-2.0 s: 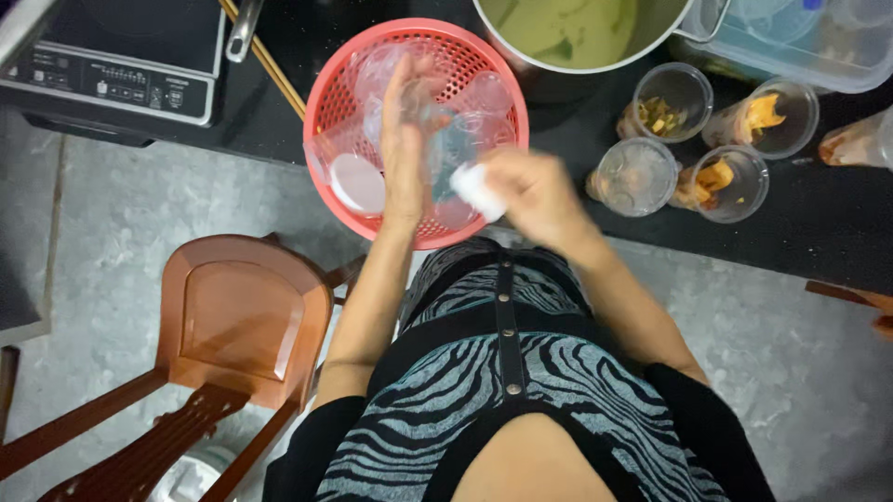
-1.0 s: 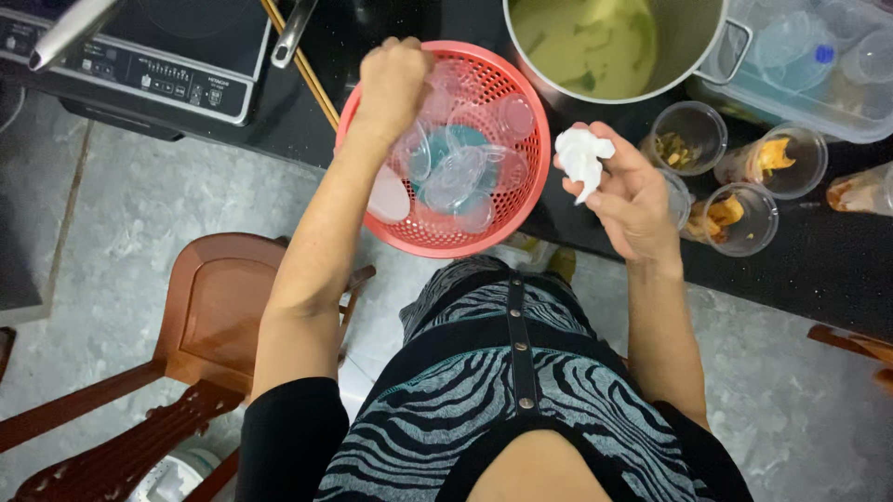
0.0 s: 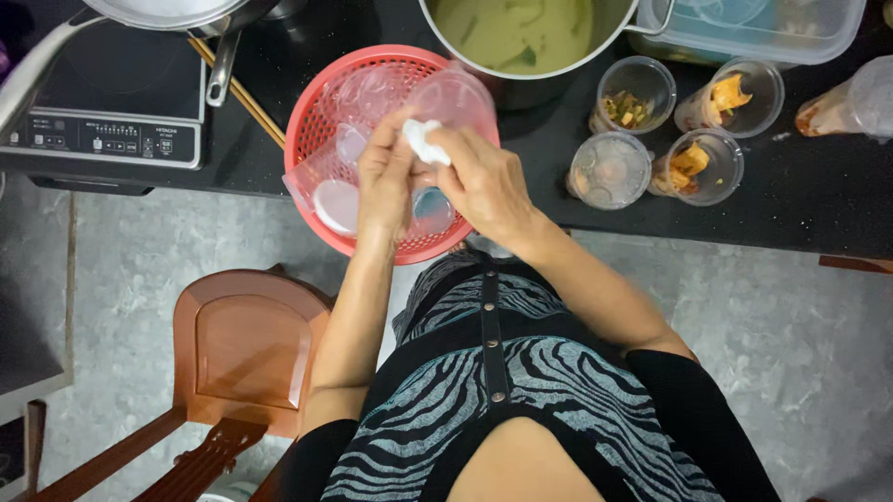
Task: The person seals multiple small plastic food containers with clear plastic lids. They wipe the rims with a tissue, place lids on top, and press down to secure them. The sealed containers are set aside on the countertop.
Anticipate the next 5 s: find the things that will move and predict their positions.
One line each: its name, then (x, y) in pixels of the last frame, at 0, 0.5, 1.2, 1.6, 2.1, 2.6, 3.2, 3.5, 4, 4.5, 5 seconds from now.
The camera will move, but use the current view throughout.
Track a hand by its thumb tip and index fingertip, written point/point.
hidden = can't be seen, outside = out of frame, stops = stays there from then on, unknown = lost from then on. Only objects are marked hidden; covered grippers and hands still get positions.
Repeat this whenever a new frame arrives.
crumpled white tissue: (424, 141) (430, 166) (452, 179) (465, 151) (416, 221) (449, 165) (340, 148) stops
clear round plastic lid: (451, 112) (428, 118) (436, 127) (448, 170) (407, 166) (349, 164) (451, 174) (628, 295) (881, 469) (541, 191) (556, 214)
clear plastic cup of tofu: (698, 166) (698, 166) (698, 166) (698, 166) (698, 166) (698, 166) (698, 166) (698, 166) (698, 166) (571, 173) (585, 197)
left hand: (409, 132)/(418, 106) (391, 147)/(393, 118) (393, 154)/(395, 133) (414, 155)/(414, 128) (353, 170)/(388, 108) (323, 176)/(324, 98) (423, 182)/(423, 97) (576, 225)/(634, 217) (664, 331)/(655, 325) (508, 172)/(510, 150) (531, 215)/(537, 175)
right hand: (449, 159)/(438, 136) (444, 180)/(430, 158) (456, 198)/(445, 172) (473, 170)/(472, 139) (423, 237)/(414, 210) (457, 192)/(449, 171) (486, 177)/(476, 161) (847, 258)/(846, 251) outside/(875, 408) (569, 205)/(567, 193) (578, 225)/(583, 220)

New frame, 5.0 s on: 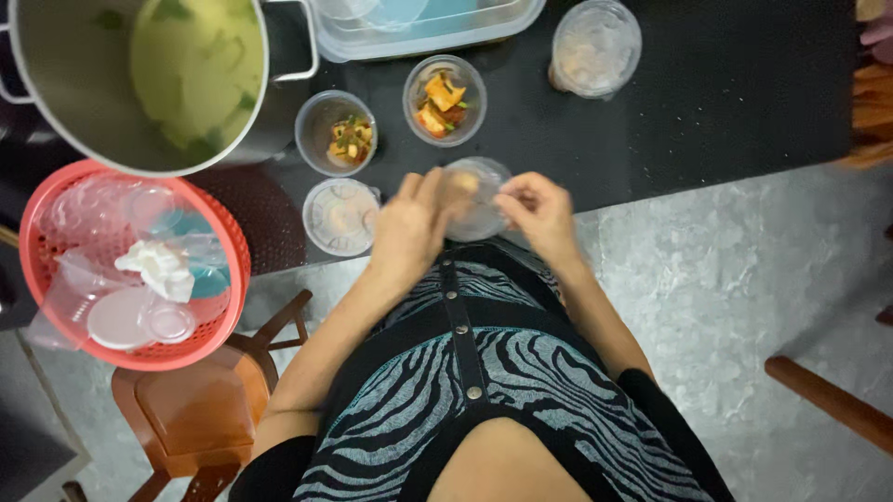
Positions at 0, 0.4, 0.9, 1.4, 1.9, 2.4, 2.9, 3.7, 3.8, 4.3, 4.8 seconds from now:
clear round plastic lid: (473, 198) (527, 168) (513, 177) (512, 177) (511, 169) (508, 175) (513, 182) (512, 188) (515, 191) (514, 193) (506, 191)
clear plastic cup of tofu: (469, 197) (525, 168) (514, 177) (516, 176) (518, 168) (515, 175) (518, 183) (517, 190) (519, 193) (519, 195) (511, 194)
left hand: (445, 209)/(437, 168) (496, 189)/(488, 140) (493, 206)/(474, 164) (485, 200)/(474, 181) (483, 190)/(477, 188) (480, 190)/(475, 186) (481, 190)/(478, 186) (483, 175)/(481, 173) (484, 174)/(481, 173) (486, 169)/(486, 169) (494, 144)/(496, 157)
right hand: (501, 198)/(504, 192) (553, 171)/(558, 173) (533, 185)/(546, 170) (535, 190)/(539, 166) (539, 178)/(545, 160) (541, 161)/(537, 159) (536, 151)/(535, 158) (528, 150)/(529, 160) (525, 152)/(531, 161) (520, 152)/(533, 162) (510, 146)/(522, 156)

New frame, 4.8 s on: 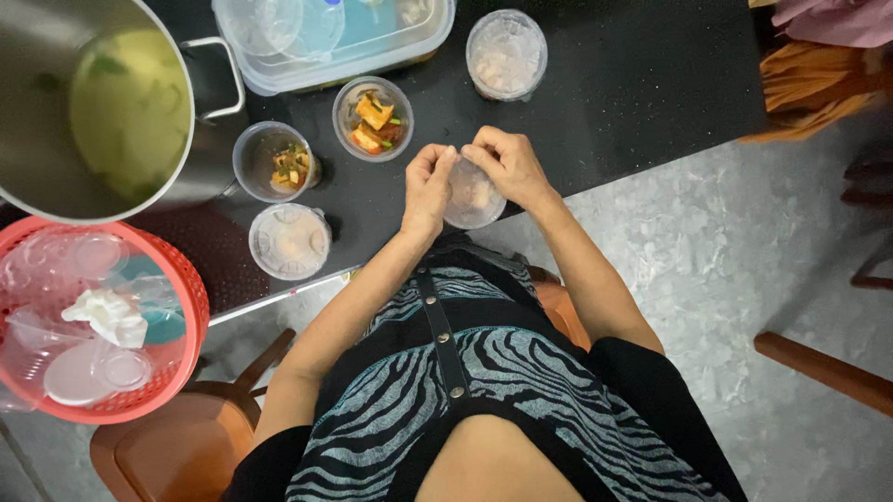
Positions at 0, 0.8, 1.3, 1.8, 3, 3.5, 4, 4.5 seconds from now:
clear round plastic lid: (470, 192) (452, 194) (453, 184) (454, 175) (468, 153) (552, 124) (607, 34) (607, 34)
clear plastic cup of tofu: (470, 192) (452, 194) (453, 184) (453, 175) (468, 155) (547, 128) (595, 44) (595, 44)
lidded plastic food cup: (289, 241) (289, 241) (289, 241) (289, 241) (289, 241) (289, 241) (289, 241) (318, 251)
left hand: (451, 149)/(456, 162) (420, 178)/(419, 186) (427, 191)/(426, 197) (435, 193)/(432, 196) (444, 190)/(438, 188) (459, 227)/(450, 206) (273, 267)/(260, 263) (337, 217)/(339, 215)
right hand: (465, 149)/(480, 157) (457, 151)/(471, 162) (465, 141)/(477, 157) (476, 131)/(485, 150) (495, 173)/(489, 180) (578, 149)/(574, 160) (530, 154)/(529, 157) (366, 199)/(370, 198)

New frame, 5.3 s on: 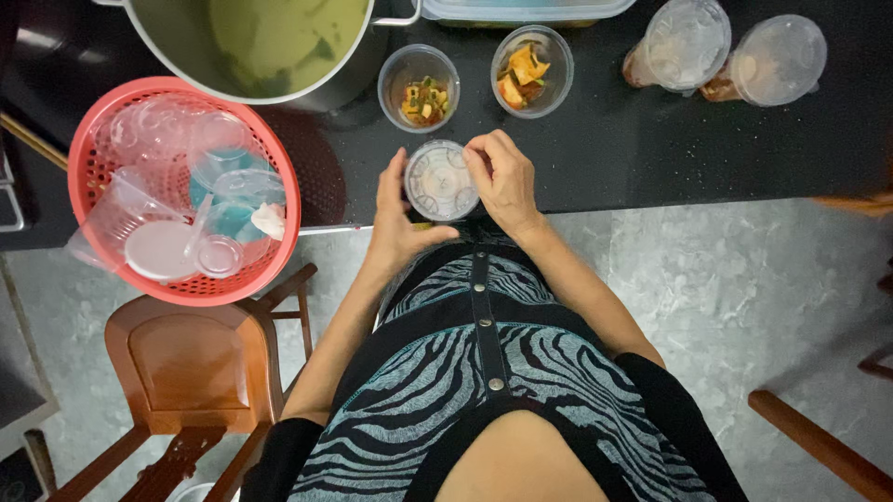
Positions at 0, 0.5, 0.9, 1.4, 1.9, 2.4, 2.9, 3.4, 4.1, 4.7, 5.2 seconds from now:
lidded plastic food cup: (442, 180) (432, 183) (422, 178) (421, 171) (423, 165) (421, 165) (427, 173) (425, 183) (427, 193) (429, 198) (445, 192)
left hand: (452, 230)/(401, 157) (439, 223)/(385, 148) (430, 217)/(392, 173) (410, 201)/(403, 196) (415, 202)/(419, 201) (401, 178)/(403, 177) (399, 160)/(403, 158) (406, 157)/(408, 158) (416, 155)/(419, 159) (430, 158)/(430, 160) (435, 150)/(435, 154)
right hand: (465, 151)/(469, 151) (463, 160)/(466, 154) (452, 154)/(455, 146) (462, 167)/(469, 166) (464, 175)/(462, 189) (461, 178)/(461, 190) (464, 179)/(466, 192) (461, 183)/(466, 196) (457, 187)/(469, 198) (456, 181)/(465, 189) (465, 154)/(467, 162)

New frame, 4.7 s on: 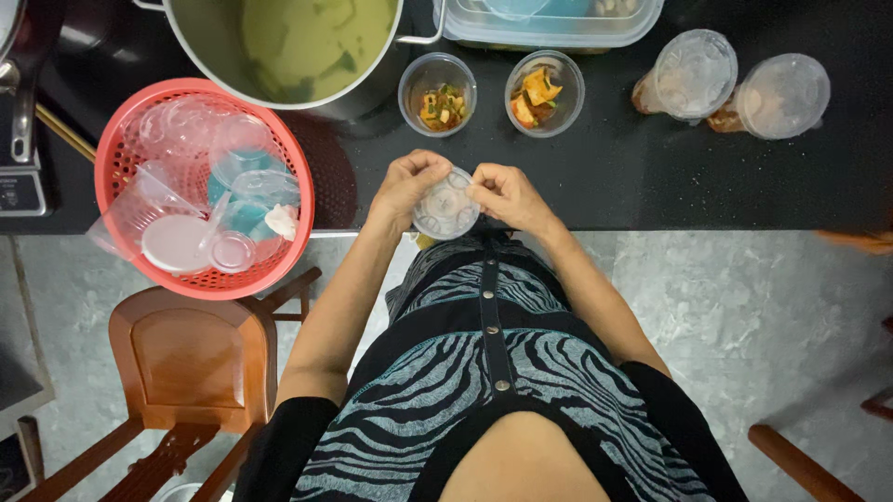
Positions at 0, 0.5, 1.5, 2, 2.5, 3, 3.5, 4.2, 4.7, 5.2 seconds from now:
lidded plastic food cup: (445, 202) (461, 197) (494, 199) (724, 176) (724, 163) stops
clear plastic cup of tofu and scallions: (543, 93) (543, 93) (543, 93) (543, 93) (543, 93) (543, 93) (543, 93) (543, 93) (554, 88) (546, 173)
clear embossed plastic lid: hidden hidden hidden hidden hidden hidden (182, 182) (536, 177) (607, 165) (568, 172)
left hand: (445, 166)/(445, 168) (450, 158)/(450, 162) (447, 159)/(461, 162) (453, 185)/(465, 187) (376, 184)/(379, 180) (199, 183)/(147, 177) (226, 198)/(220, 195) (502, 221)/(514, 183) (530, 135)/(535, 120) (506, 200)/(522, 181)
right hand: (469, 190)/(477, 198) (480, 164)/(481, 172) (504, 189)/(503, 187) (733, 193)/(728, 195) (633, 200)/(624, 204) (562, 193)/(561, 193) (563, 199)/(561, 199) (559, 194)/(554, 184) (627, 190)/(626, 180) (590, 189)/(587, 174)

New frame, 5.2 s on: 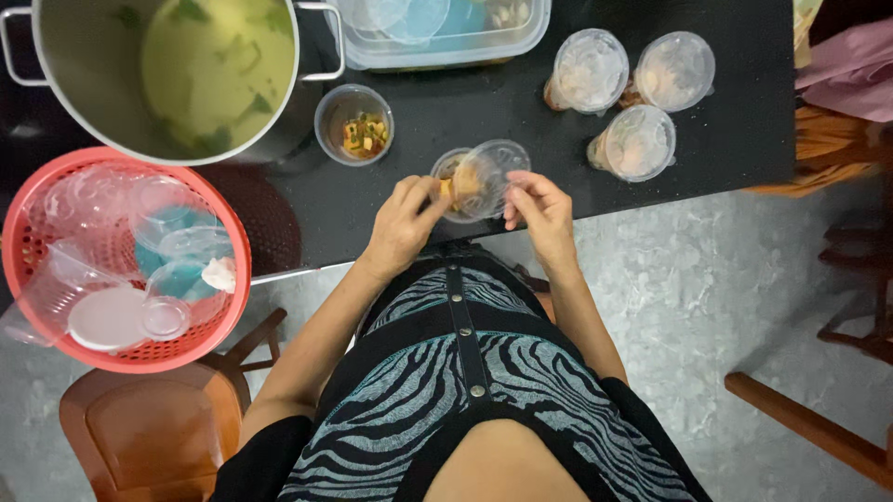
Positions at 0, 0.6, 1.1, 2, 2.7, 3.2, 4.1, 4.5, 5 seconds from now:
clear plastic cup of tofu and scallions: (463, 185) (453, 202) (450, 195) stops
clear embossed plastic lid: (491, 179) (456, 201) (451, 194) (451, 185) (451, 188) stops
left hand: (435, 217)/(445, 197) (428, 225)/(420, 202) (429, 220)/(421, 202) (416, 197)/(421, 204) (417, 182)/(419, 183) (422, 175)/(426, 181) (430, 166)/(436, 171) (429, 170)/(435, 180) (432, 168)/(438, 173)
right hand: (515, 191)/(510, 177) (485, 198)/(484, 173) (483, 196)/(483, 184) (483, 192)/(481, 204) (478, 193)/(480, 206) (481, 188)/(487, 201) (480, 179)/(486, 190) (483, 165)/(482, 163) (472, 166)/(471, 161)

